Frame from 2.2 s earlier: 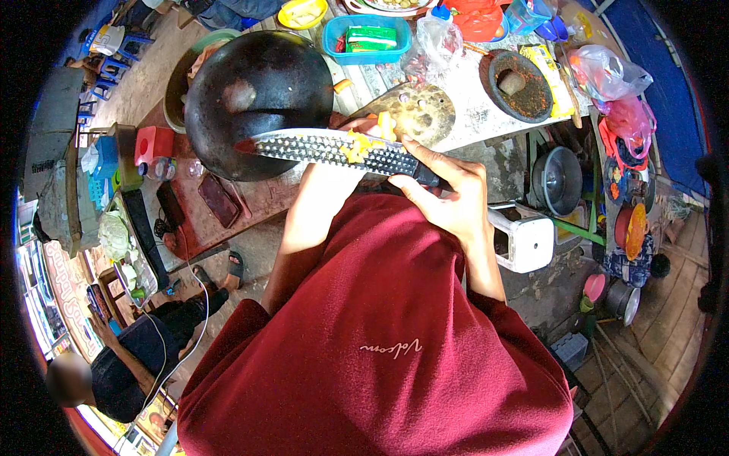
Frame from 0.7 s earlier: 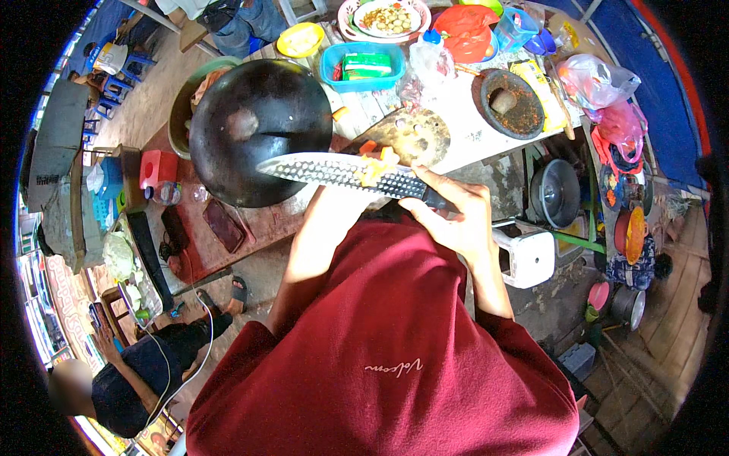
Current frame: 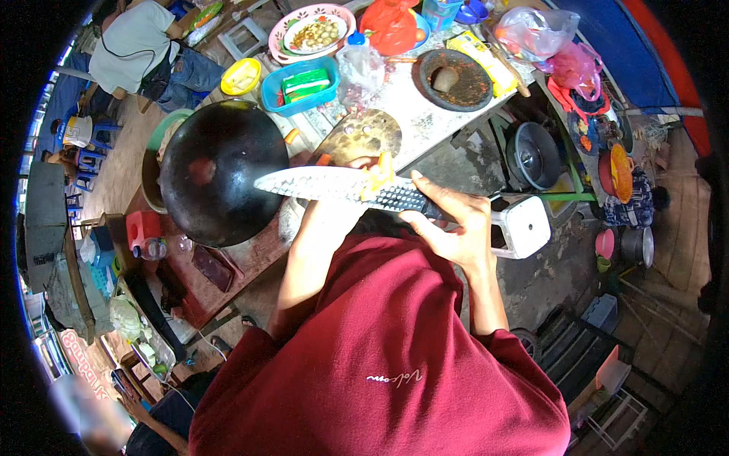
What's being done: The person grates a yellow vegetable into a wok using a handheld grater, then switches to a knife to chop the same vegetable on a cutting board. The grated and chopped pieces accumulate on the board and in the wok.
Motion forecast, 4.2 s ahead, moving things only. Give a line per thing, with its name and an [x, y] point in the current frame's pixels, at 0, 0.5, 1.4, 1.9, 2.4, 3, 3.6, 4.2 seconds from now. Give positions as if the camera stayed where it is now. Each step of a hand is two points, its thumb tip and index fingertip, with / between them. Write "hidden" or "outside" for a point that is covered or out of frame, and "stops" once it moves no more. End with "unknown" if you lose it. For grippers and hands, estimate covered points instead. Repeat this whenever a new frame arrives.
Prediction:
large dimpled knife with black handle: [355, 187] [416, 213] [459, 184] [418, 215] [414, 105] [352, 121] [326, 147] [366, 122]
carved yellow-orange carrot piece: [385, 165] [451, 190] [453, 226] [437, 198] [352, 191] [340, 134] [368, 121] [365, 142]
left hand: [383, 186]/[385, 164] [424, 197]/[438, 181] [436, 219]/[451, 217] [428, 212]/[430, 197] [341, 195]/[351, 179] [322, 136]/[339, 127] [338, 131]/[361, 120] [361, 162]/[372, 147]
right hand: [404, 214]/[417, 176] [462, 240]/[476, 204] [486, 224]/[506, 194] [455, 245]/[467, 213] [437, 154]/[442, 132] [394, 158]/[397, 127] [383, 178]/[391, 135] [419, 163]/[430, 124]

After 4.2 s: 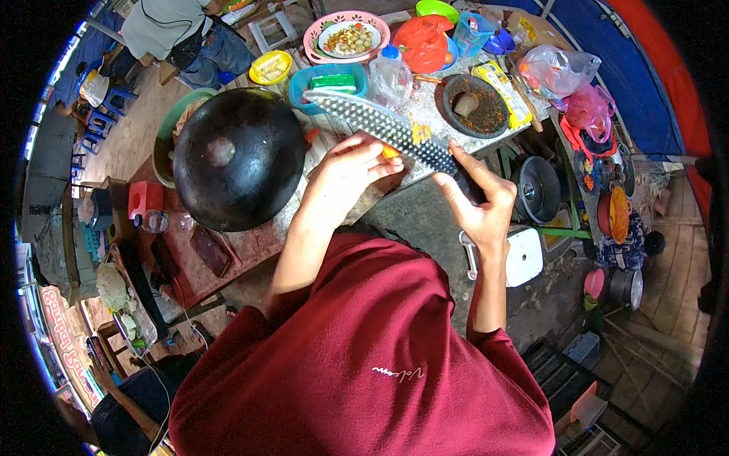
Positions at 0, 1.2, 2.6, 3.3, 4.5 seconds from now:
large dimpled knife with black handle: [396, 132] [368, 151] [420, 135] [389, 138] [359, 162]
left hand: [383, 170]/[395, 158] [371, 170]/[371, 148] [378, 174]/[379, 159] [380, 174]/[387, 164] [350, 165]/[358, 157]
right hand: [438, 179]/[455, 144] [411, 189]/[425, 154] [441, 166]/[458, 141] [420, 173]/[434, 146] [390, 188]/[403, 157]

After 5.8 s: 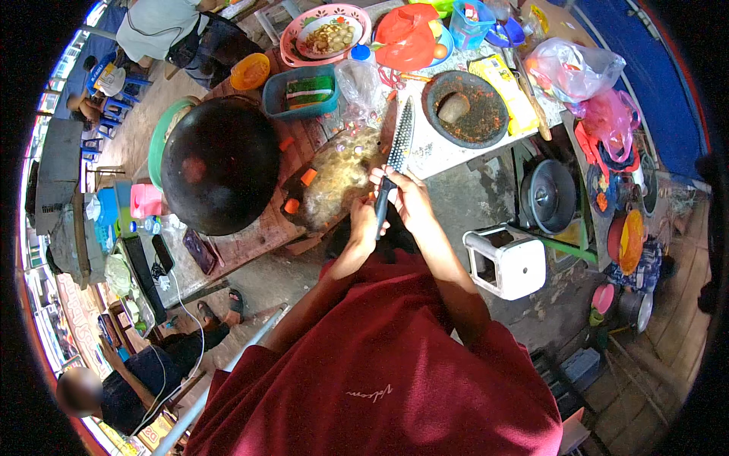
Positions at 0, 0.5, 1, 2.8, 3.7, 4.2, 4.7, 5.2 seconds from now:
large dimpled knife with black handle: [398, 156] [367, 169] [403, 159] [405, 133] [418, 128] [358, 139] [331, 144] [323, 147]
carved yellow-orange carrot piece: hidden hidden [379, 186] [380, 164] [367, 148] [367, 141] [367, 133] [366, 140]
left hand: [371, 198]/[375, 199] [341, 206]/[347, 206] [376, 184]/[377, 184] [367, 166]/[375, 158] [350, 151]/[366, 143] [358, 156]/[369, 142] [361, 159]/[361, 139] [359, 162]/[361, 142]
right hand: [391, 169]/[383, 166] [400, 128]/[395, 135] [407, 168]/[406, 167] [389, 155]/[390, 161] [406, 150]/[407, 146] [375, 177]/[389, 152] [363, 185]/[378, 150] [362, 187]/[375, 153]

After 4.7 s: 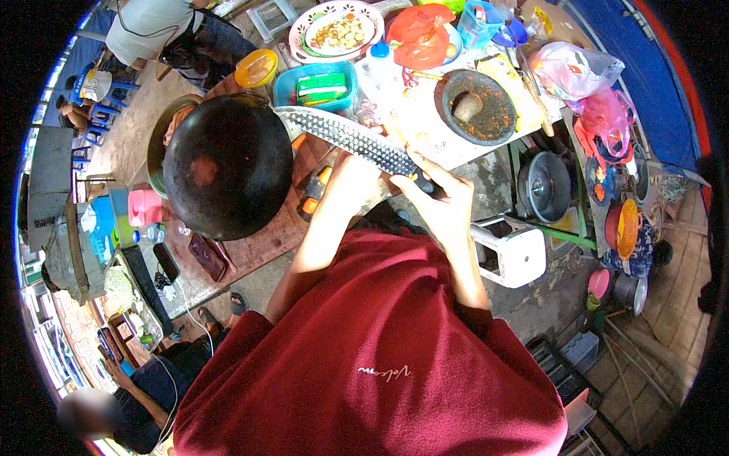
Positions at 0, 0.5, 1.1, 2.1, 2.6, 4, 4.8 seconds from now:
large dimpled knife with black handle: [364, 144] [357, 146] [392, 141] [363, 170] [371, 157] [365, 166] [377, 149]
carved yellow-orange carrot piece: [394, 132] [393, 139] [376, 153] [392, 143] [395, 143] [384, 147] [380, 168]
left hand: [388, 158]/[388, 138] [386, 161]/[388, 141] [376, 155]/[379, 149] [388, 167]/[390, 158] [380, 170]/[386, 158] [368, 155]/[384, 143] [377, 169]/[383, 149]
right hand: [398, 184]/[412, 150] [398, 186]/[411, 153] [423, 183]/[438, 151] [406, 196]/[415, 162] [417, 197]/[431, 164] [411, 197]/[421, 165] [412, 185]/[425, 152]

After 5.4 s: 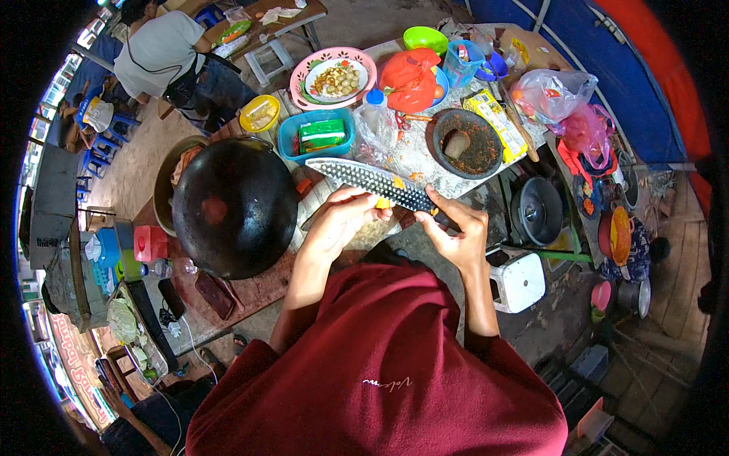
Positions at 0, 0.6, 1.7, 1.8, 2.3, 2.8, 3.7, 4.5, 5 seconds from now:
large dimpled knife with black handle: [384, 185] [415, 163] [402, 183] [399, 187] [380, 190] [382, 171] [426, 168] [396, 193] [386, 225]
carved yellow-orange carrot piece: [384, 203] [376, 195] [385, 220] [382, 224] [383, 215] [385, 206] [385, 206] [363, 200] [364, 217]
left hand: [375, 199]/[383, 193] [372, 200]/[382, 195] [383, 223]/[389, 226] [378, 226]/[384, 227] [369, 227]/[375, 223] [379, 220]/[384, 210] [391, 211]/[389, 197] [367, 208]/[366, 198] [370, 217]/[369, 209]
right hand: [417, 218]/[427, 188] [439, 200]/[451, 178] [424, 160]/[411, 160] [428, 151]/[418, 157] [402, 176]/[394, 181] [393, 182]/[380, 195] [400, 207]/[396, 201] [409, 225]/[414, 224] [406, 246]/[403, 239]

